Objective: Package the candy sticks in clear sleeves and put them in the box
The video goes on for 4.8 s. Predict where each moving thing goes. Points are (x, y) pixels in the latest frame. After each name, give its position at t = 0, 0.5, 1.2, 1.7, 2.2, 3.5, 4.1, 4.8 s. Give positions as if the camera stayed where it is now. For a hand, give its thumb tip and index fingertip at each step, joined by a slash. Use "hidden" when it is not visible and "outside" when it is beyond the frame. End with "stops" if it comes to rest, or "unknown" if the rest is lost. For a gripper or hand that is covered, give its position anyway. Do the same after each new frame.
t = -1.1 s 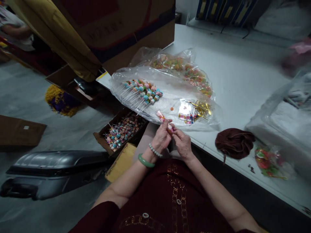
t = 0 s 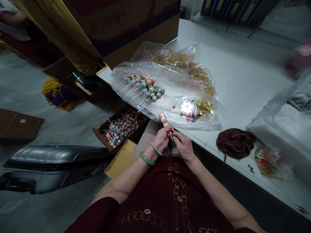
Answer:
pink candy stick in a clear sleeve: (165, 122) (176, 124) (166, 125) (183, 124) (173, 107) (197, 116) (197, 123) (173, 121)
left hand: (173, 124)/(172, 128) (180, 128)/(179, 133) (181, 131)/(182, 130) (182, 131)/(181, 138) (170, 114)/(168, 121) (196, 122)/(188, 129) (188, 128)/(183, 133) (171, 130)/(172, 131)
right hand: (174, 136)/(171, 134) (172, 134)/(174, 140) (175, 135)/(176, 139) (181, 126)/(181, 125) (205, 116)/(203, 116) (192, 125)/(187, 126) (185, 130)/(184, 126) (170, 128)/(172, 134)

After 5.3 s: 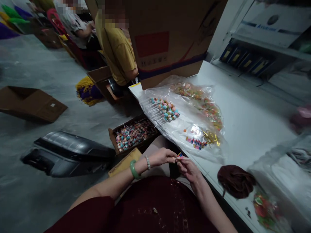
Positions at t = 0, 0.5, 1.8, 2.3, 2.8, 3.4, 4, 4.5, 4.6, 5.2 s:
blue and pastel candy stick: hidden hidden hidden (173, 117) (174, 118) (182, 124) (184, 129) (186, 130) (185, 133) (178, 135)
clear sleeve with colorful print: hidden hidden (184, 139) (156, 134) (151, 129) (153, 128) (171, 121) (183, 116) (184, 120) (171, 130)
left hand: (178, 162)/(176, 161) (149, 135)/(149, 133) (188, 135)/(186, 138) (161, 129)/(159, 130) (161, 129)/(157, 130) (161, 126)/(159, 129) (180, 118)/(180, 119) (183, 117)/(182, 120) (184, 121)/(183, 125) (177, 128)/(176, 131)
right hand: (177, 159)/(177, 162) (184, 144)/(181, 143) (187, 139)/(187, 141) (167, 128)/(164, 126) (168, 127)/(166, 124) (175, 132)/(172, 131) (185, 139)/(185, 142) (189, 141)/(186, 142) (189, 142)/(186, 143) (183, 142)/(181, 145)

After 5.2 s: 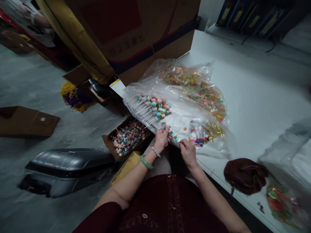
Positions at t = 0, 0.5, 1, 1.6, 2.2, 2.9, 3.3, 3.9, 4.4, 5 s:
blue and pastel candy stick: (174, 135) (175, 136) (179, 132) (189, 132) (182, 132) (181, 129) (184, 127) (191, 141) (185, 145) (180, 143)
clear sleeve with colorful print: (165, 130) (163, 134) (170, 135) (173, 140) (174, 134) (172, 138) (173, 136) (172, 134) (171, 134) (169, 133)
left hand: (172, 127)/(172, 130) (166, 126)/(167, 124) (176, 129)/(181, 130) (176, 135)/(175, 138) (180, 138)/(178, 140) (177, 134)/(173, 135) (180, 136)/(179, 139) (169, 131)/(171, 132) stops
right hand: (180, 143)/(179, 147) (178, 143)/(179, 144) (175, 143)/(178, 141) (183, 142)/(182, 140) (178, 142)/(179, 141) (177, 143)/(181, 144) (180, 139)/(184, 140) (195, 153)/(192, 154) (195, 156)/(192, 152) (188, 154)/(186, 154)

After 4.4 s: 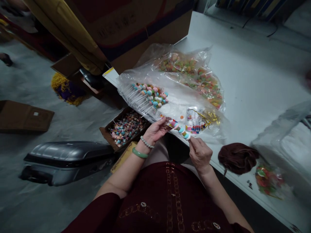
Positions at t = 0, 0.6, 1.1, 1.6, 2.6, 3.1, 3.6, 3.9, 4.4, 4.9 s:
blue and pastel candy stick: (181, 131) (177, 130) (175, 130) (173, 132) hidden hidden (153, 136) (165, 133) stops
clear sleeve with colorful print: (168, 121) (166, 121) (166, 121) (168, 119) hidden hidden (146, 128) (159, 124) stops
left hand: (166, 119)/(169, 119) (166, 119)/(169, 120) (169, 117)/(170, 120) (172, 122)/(172, 122) unknown
right hand: (191, 141)/(188, 138) (184, 140)/(182, 140) (184, 140)/(181, 140) (177, 140)/(176, 141) unknown

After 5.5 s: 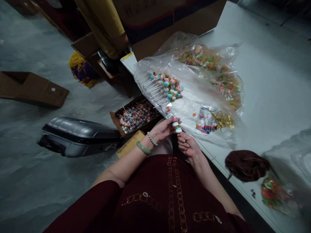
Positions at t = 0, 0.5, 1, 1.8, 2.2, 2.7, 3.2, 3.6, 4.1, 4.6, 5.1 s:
blue and pastel candy stick: (176, 125) (177, 128) (181, 127) (177, 125) (178, 127) (181, 129) (178, 127) (179, 124) (177, 122) (174, 120) (174, 121)
clear sleeve with colorful print: (172, 116) (169, 120) (175, 122) (167, 117) (171, 120) (174, 122) (171, 121) (173, 117) (173, 115) (170, 114) (170, 114)
left hand: (174, 115)/(179, 120) (174, 118)/(176, 122) (182, 123)/(183, 127) (175, 115)/(176, 117) (179, 126)/(177, 124) (177, 129)/(177, 124) (177, 130)/(177, 123) (177, 120)/(178, 121) (180, 119)/(180, 121) (171, 108)/(176, 112) (173, 110)/(176, 116)
right hand: (179, 133)/(179, 135) (180, 135)/(179, 129) (184, 129)/(183, 131) (179, 130)/(181, 131) (180, 133)/(179, 127) (186, 136)/(186, 135) (185, 133)/(183, 135) (182, 131)/(183, 134) (183, 132)/(179, 133) (180, 132)/(179, 134) (180, 133)/(179, 138)

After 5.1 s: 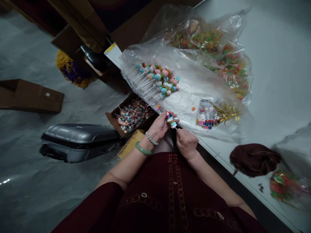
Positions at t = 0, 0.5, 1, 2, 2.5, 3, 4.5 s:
left hand: (168, 107)/(173, 114) (166, 107)/(168, 110) (169, 108)/(172, 113) (168, 104)/(174, 109) (168, 105)/(172, 111) (171, 108)/(173, 111) (175, 110)/(172, 109)
right hand: (178, 132)/(177, 137) (175, 131)/(174, 133) (173, 128)/(174, 129) (175, 127)/(175, 129) (176, 128)/(176, 131) (175, 125)/(175, 127) (177, 124)/(179, 127)

